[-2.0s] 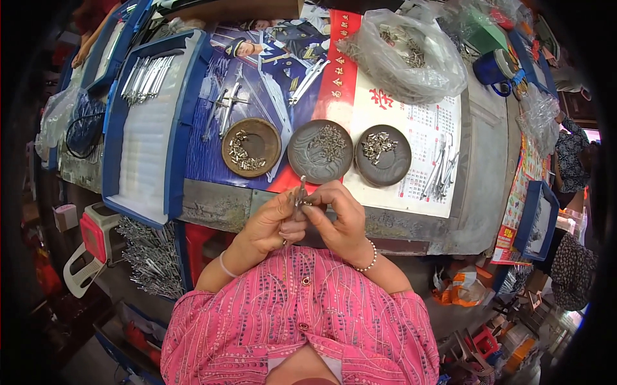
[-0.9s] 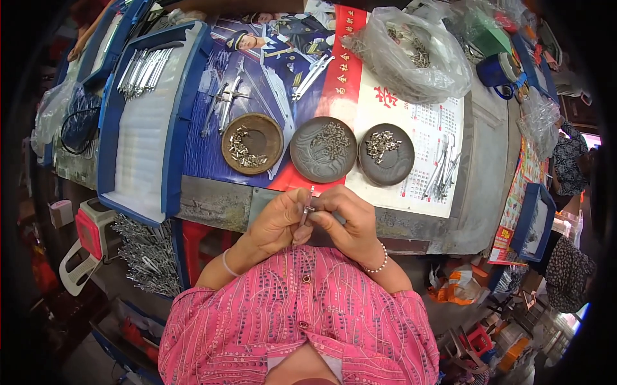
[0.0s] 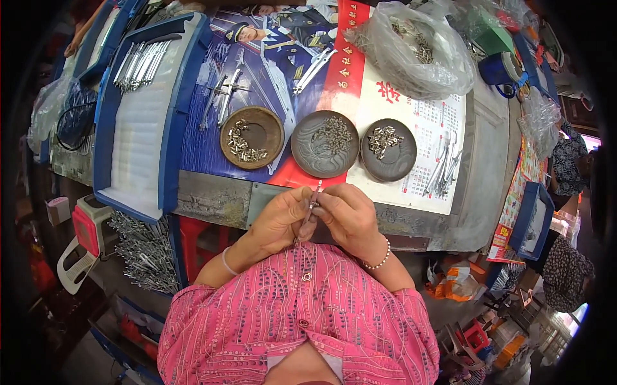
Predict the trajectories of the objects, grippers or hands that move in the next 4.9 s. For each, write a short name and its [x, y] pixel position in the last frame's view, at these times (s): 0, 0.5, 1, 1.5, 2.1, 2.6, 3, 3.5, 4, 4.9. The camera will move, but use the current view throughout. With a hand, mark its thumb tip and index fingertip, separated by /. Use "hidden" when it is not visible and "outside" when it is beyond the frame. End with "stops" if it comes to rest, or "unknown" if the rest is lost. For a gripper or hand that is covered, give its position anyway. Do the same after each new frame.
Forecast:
slim silver metal rod: [311, 206] [312, 205] [309, 192] [301, 198] [300, 192] [299, 195] [313, 204] [323, 201] [334, 198] [296, 171]
left hand: [304, 201]/[315, 201] [305, 198]/[319, 201] [301, 187]/[313, 191] [294, 189]/[303, 192] [292, 185]/[300, 188] [292, 184]/[301, 188] [308, 193]/[318, 199] unknown
right hand: [320, 212]/[321, 196] [326, 210]/[327, 191] [329, 199]/[327, 185] [424, 98]/[423, 90] [414, 51]/[410, 49] [427, 37]/[431, 36] [475, 309]/[472, 308] unknown

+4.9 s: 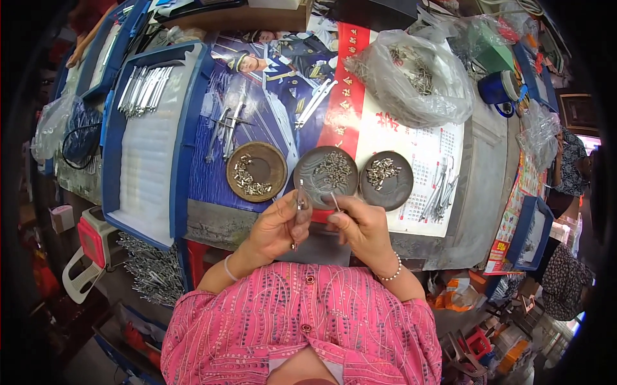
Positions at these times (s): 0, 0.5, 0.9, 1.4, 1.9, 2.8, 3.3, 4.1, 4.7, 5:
slim silver metal rod: [299, 206] [299, 208] [301, 218] [327, 235] [309, 225] [264, 177] [232, 117] [236, 115] [236, 129] [232, 128]
thin metal screw pin: [335, 202] [311, 212] [314, 220] [330, 237] [316, 213] [266, 179] [255, 153] [240, 118] [240, 125] [236, 122]
left hand: [291, 202]/[302, 203] [294, 203]/[305, 202] [300, 209]/[302, 207] [319, 242]/[322, 235] [311, 221]/[316, 220] [258, 181]/[262, 176] [227, 127]/[221, 117] [227, 129]/[215, 114] [235, 148]/[224, 127] [267, 177]/[264, 159]
right hand: [331, 218]/[331, 201] [317, 229]/[325, 215] [319, 234]/[326, 226] [332, 243]/[337, 233] [324, 226]/[325, 226] [323, 228]/[321, 228] [319, 231]/[321, 230] [314, 238]/[317, 229] [316, 244]/[320, 236] [322, 240]/[325, 229]

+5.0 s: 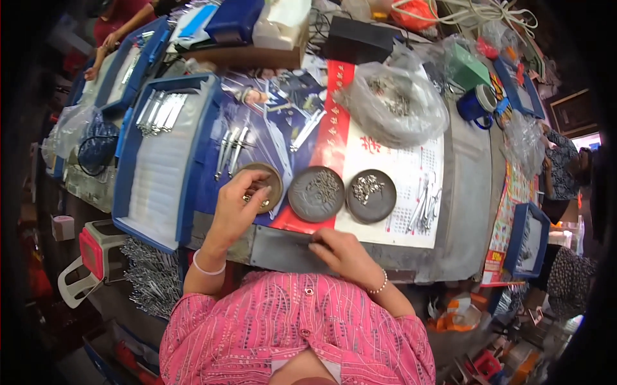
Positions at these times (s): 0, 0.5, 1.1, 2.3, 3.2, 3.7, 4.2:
tiny silver metal sleeve: hidden hidden hidden hidden hidden [286, 217] [301, 232]
left hand: [268, 190]/[266, 177] [273, 226]/[275, 216] [283, 225]/[288, 216] [295, 239]/[293, 234] [253, 230]/[255, 230] [263, 222]/[265, 223] [279, 225]/[283, 227]
right hand: [315, 250]/[318, 241] [332, 208]/[332, 202] [310, 202]/[314, 198] [308, 236]/[304, 235] [258, 184]/[260, 179] [288, 220]/[293, 215] [302, 234]/[305, 231]

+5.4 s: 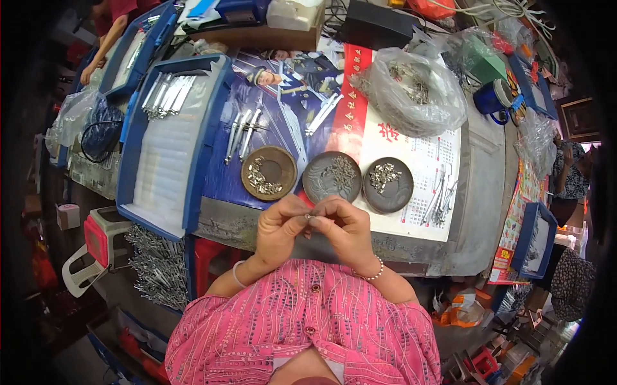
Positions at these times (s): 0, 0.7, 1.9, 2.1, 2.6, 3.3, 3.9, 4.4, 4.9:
slim silver metal rod: [322, 113] [322, 113] [322, 113] [322, 113] [331, 104] [301, 185] [308, 227] stops
tiny silver metal sleeve: [308, 218] [321, 214] [331, 221] [336, 226] hidden hidden hidden hidden hidden
left hand: [304, 218]/[306, 216] [314, 221]/[318, 213] [321, 219]/[325, 208] [319, 131]/[321, 117] [323, 108]/[322, 103] [300, 185]/[304, 180] [309, 215]/[314, 215] [310, 213]/[320, 214] [308, 210]/[320, 213]
right hand: [313, 222]/[318, 219] [324, 217]/[320, 214] [335, 222]/[335, 223] [339, 223]/[338, 224] [337, 225]/[338, 226] [335, 220]/[338, 220] [332, 219]/[335, 216] stops

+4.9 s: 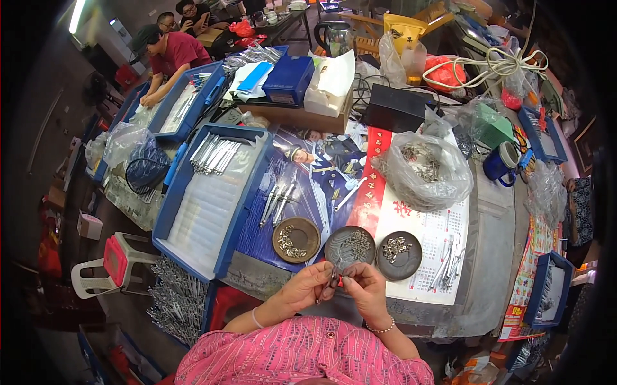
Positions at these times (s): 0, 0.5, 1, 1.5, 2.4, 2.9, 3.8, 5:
slim silver metal rod: [328, 284] [325, 284] [323, 283] [322, 284] [321, 284] [323, 270] [321, 272] [323, 283]
left hand: [325, 270]/[336, 274] [324, 269]/[335, 274] [323, 269]/[330, 276] [322, 271]/[328, 278] [324, 272]/[332, 275] [313, 265]/[329, 271] [311, 266]/[326, 277] [325, 276]/[330, 278]
right hand: [344, 280]/[348, 276] [342, 280]/[346, 276] [341, 281]/[345, 277] [340, 282]/[343, 278] [341, 283]/[345, 279] [334, 281]/[338, 276] [330, 280]/[334, 273] [340, 284]/[340, 274]

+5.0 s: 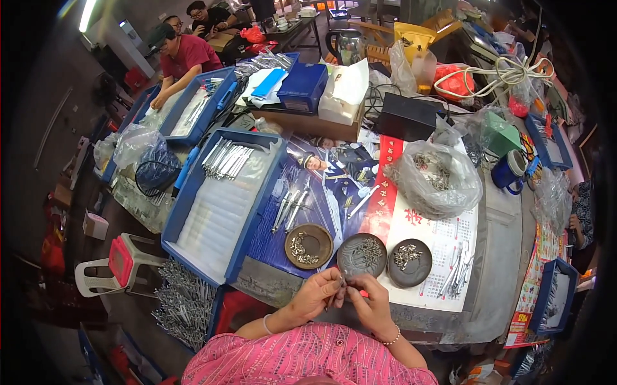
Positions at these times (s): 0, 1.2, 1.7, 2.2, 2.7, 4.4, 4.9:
slim silver metal rod: [337, 289] [338, 288] [341, 294] [338, 277] [342, 277] [334, 269] [333, 275]
thin metal screw pin: hidden hidden hidden hidden hidden [363, 271] [343, 278]
left hand: [337, 282]/[342, 284] [338, 288]/[340, 286] [342, 291]/[344, 289] [336, 277]/[337, 276] [338, 277]/[340, 275] [330, 265]/[338, 265] [324, 267]/[336, 268]
right hand: [352, 290]/[352, 281] [418, 350]/[415, 341] outside [451, 205]/[452, 201] [435, 172]/[436, 175] [361, 280]/[362, 272] [345, 292]/[350, 280]

